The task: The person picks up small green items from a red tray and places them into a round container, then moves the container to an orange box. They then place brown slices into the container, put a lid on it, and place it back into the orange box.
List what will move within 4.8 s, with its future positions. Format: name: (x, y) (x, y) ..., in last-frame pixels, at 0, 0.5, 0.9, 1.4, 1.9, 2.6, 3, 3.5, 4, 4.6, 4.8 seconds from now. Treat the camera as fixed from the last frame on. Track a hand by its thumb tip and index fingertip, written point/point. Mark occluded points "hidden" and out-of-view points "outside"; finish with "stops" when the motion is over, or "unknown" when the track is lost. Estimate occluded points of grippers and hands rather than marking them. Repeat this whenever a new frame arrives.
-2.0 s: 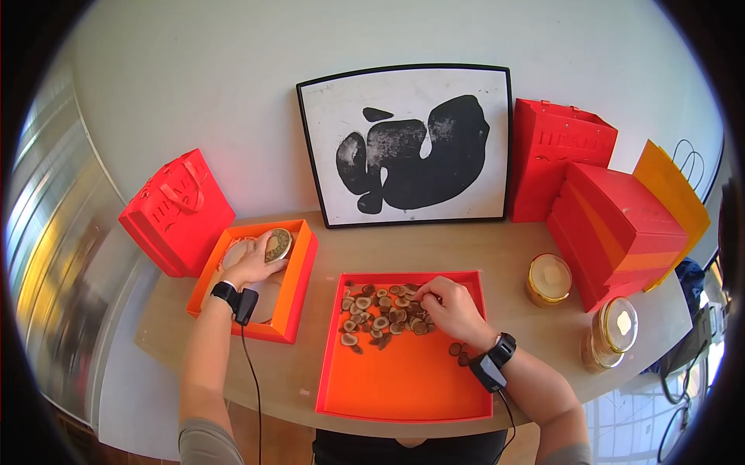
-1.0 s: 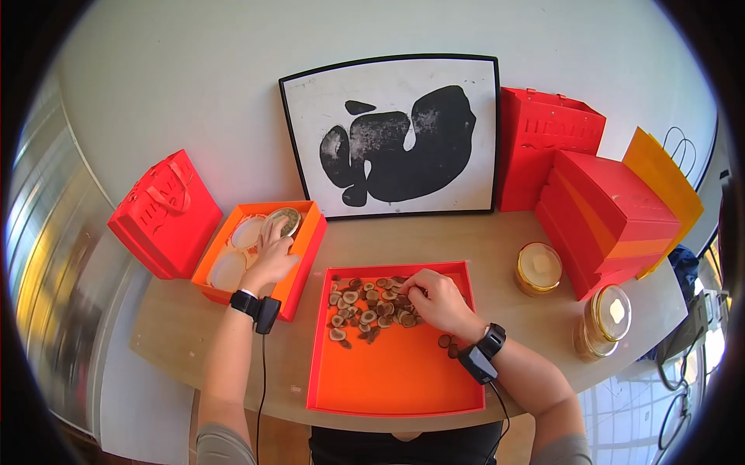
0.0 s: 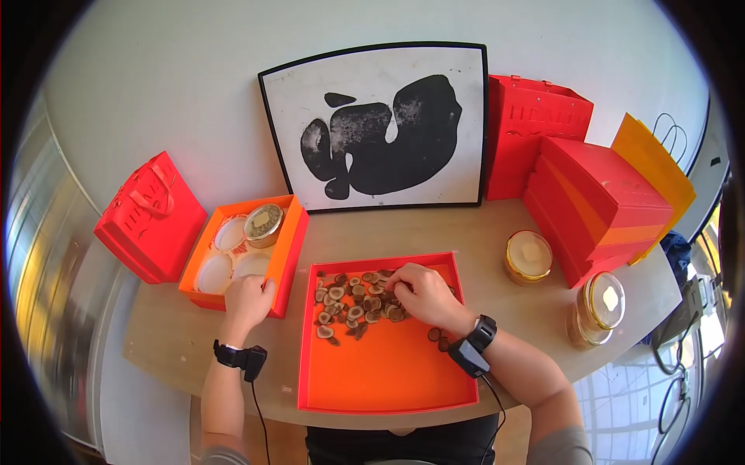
round gold container base: (526, 260) (526, 260) (526, 260) (526, 260) (526, 260) (521, 255) (402, 342) (382, 365) (390, 363) stops
clear gold-rimmed lid: (529, 252) (529, 252) (529, 252) (529, 252) (529, 252) (525, 246) (400, 337) (378, 360) (387, 341) (498, 227) (492, 247)
left hand: (270, 279)/(261, 292) (292, 268)/(280, 264) (363, 264)/(363, 252) (356, 285)/(358, 270) (357, 296)/(360, 278) stops
right hand: (398, 284)/(392, 286) (399, 286)/(391, 287) (399, 286)/(391, 286) (397, 289)/(389, 288) (398, 287)/(388, 286) (510, 272)/(514, 231) (411, 369)/(364, 327) (389, 397)/(341, 348) (390, 380)/(349, 319) (493, 242)/(480, 208) (490, 245)/(476, 220)

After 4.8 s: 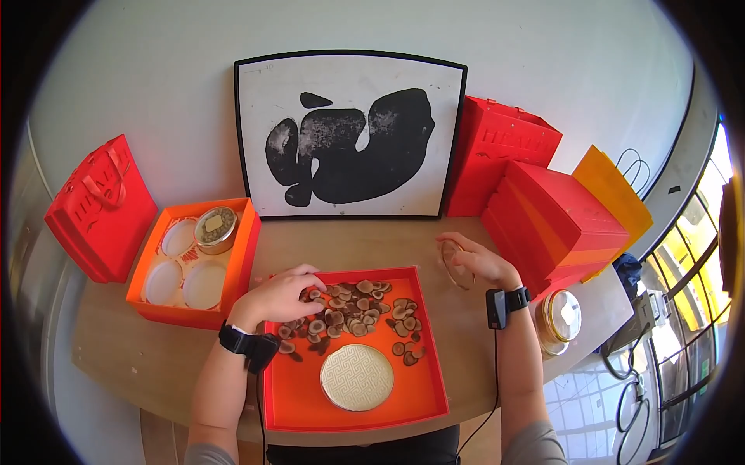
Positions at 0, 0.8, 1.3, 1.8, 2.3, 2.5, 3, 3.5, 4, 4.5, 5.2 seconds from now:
clear gold-rimmed lid: (456, 264) (462, 279) (462, 287) stops
left hand: (321, 310)/(320, 291) (321, 308)/(319, 291) (320, 308)/(318, 289) (328, 319)/(331, 302) (304, 298)/(301, 286) (307, 301)/(303, 290) (326, 326)/(330, 310) (324, 326)/(326, 313) (317, 319)/(315, 311) (306, 317)/(307, 302) (305, 317)/(305, 308)
right hand: (455, 262)/(441, 236) (477, 261)/(472, 257) (478, 265)/(473, 261) (351, 352)/(355, 334) (355, 305)/(358, 320) (361, 303)/(366, 317) (361, 308)/(361, 297) (364, 322)/(362, 312) (370, 309)/(366, 297) (370, 307)/(370, 299) (371, 308)/(372, 303)

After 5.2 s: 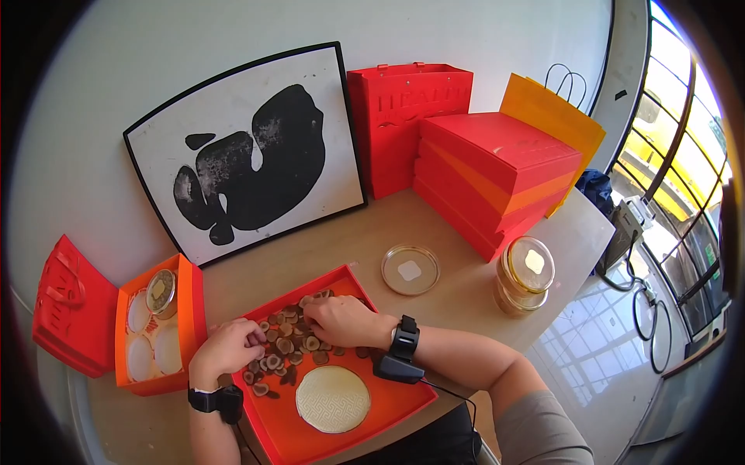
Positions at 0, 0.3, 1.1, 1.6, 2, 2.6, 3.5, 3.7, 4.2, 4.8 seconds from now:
round brown slice with dark centre: hidden hidden hidden (271, 350) (273, 350) (310, 389) (302, 388) stops
left hand: (259, 352)/(257, 343) (261, 349)/(255, 336) (273, 361)/(263, 357) (270, 352)/(264, 353) (270, 349)/(262, 355) (299, 384)/(296, 376) (281, 370)/(283, 364) (277, 356)/(276, 341) (284, 351)/(276, 344) (274, 337)/(271, 336)
right hand: (315, 325)/(315, 318) (313, 324)/(312, 318) (309, 344)/(305, 330) (301, 323)/(299, 317) (302, 312)/(302, 306) (298, 306)/(301, 303) (299, 369)/(290, 363) (311, 348)/(301, 332) (311, 335)/(309, 324) (307, 358)/(312, 354)

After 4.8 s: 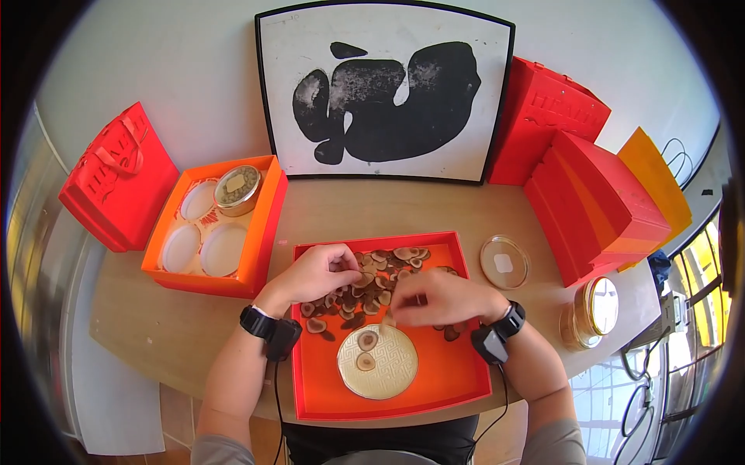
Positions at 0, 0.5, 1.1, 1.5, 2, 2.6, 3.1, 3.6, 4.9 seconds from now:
pale tan round slice: (388, 323) (384, 347) (384, 347) (384, 347) (384, 347) (384, 347) (384, 347) hidden hidden
round brown slice with pale rim: hidden hidden hidden (379, 353) (380, 368) stops
left hand: (358, 277)/(354, 274) (356, 267)/(352, 266) (358, 273)/(353, 274) (374, 338)/(379, 327) (320, 321)/(323, 304) (323, 317)/(321, 313) (367, 337)/(366, 328) (301, 267)/(297, 253) (350, 326)/(346, 320)
right hand: (398, 312)/(399, 309) (402, 298)/(401, 291) (421, 303)/(413, 290) (416, 295)/(417, 286) (411, 316)/(405, 302) (419, 297)/(419, 292) (406, 317)/(400, 303) (411, 297)/(413, 289) (396, 315)/(378, 299)

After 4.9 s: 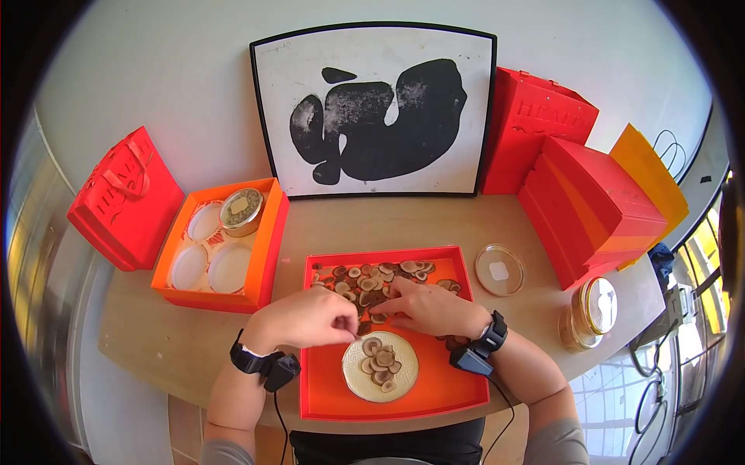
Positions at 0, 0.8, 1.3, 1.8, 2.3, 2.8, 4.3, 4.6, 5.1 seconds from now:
left hand: (350, 336)/(346, 331) (338, 308)/(338, 302) (358, 325)/(361, 318) (333, 301)/(336, 292) (342, 304)/(340, 297) (343, 299)/(338, 291) (356, 297)/(360, 292) (356, 290)/(360, 284) (367, 308)/(376, 293)
right hand: (394, 325)/(376, 311) (397, 307)/(394, 296) (398, 298)/(399, 291) (404, 307)/(398, 295) (414, 298)/(412, 286) (414, 291)/(413, 282) (420, 275)/(418, 269) (405, 316)/(391, 306) (421, 280)/(414, 271)

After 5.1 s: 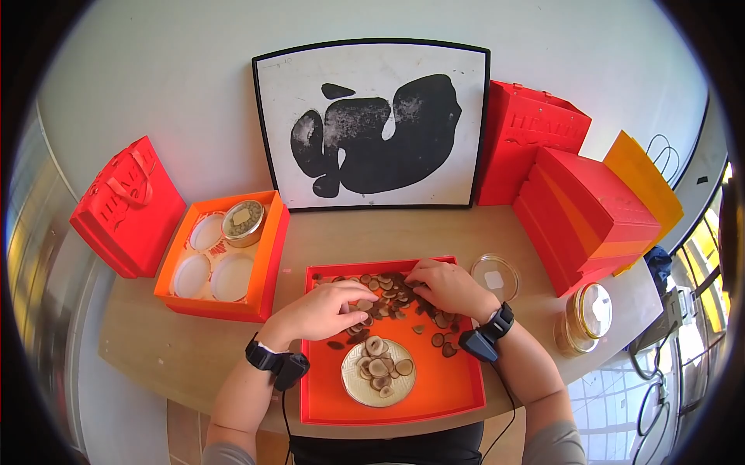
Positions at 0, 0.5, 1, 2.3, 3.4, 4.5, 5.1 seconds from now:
left hand: (365, 316)/(374, 302) (353, 311)/(364, 301) (351, 312)/(356, 306) (345, 312)/(349, 302) (348, 312)/(345, 308) (313, 321)/(318, 314) (312, 318)/(317, 314)
right hand: (418, 289)/(411, 280) (421, 269)/(420, 269) (390, 332)/(385, 325) (432, 275)/(433, 273) (424, 286)/(419, 278) (418, 281)/(425, 278) (427, 285)/(425, 280)

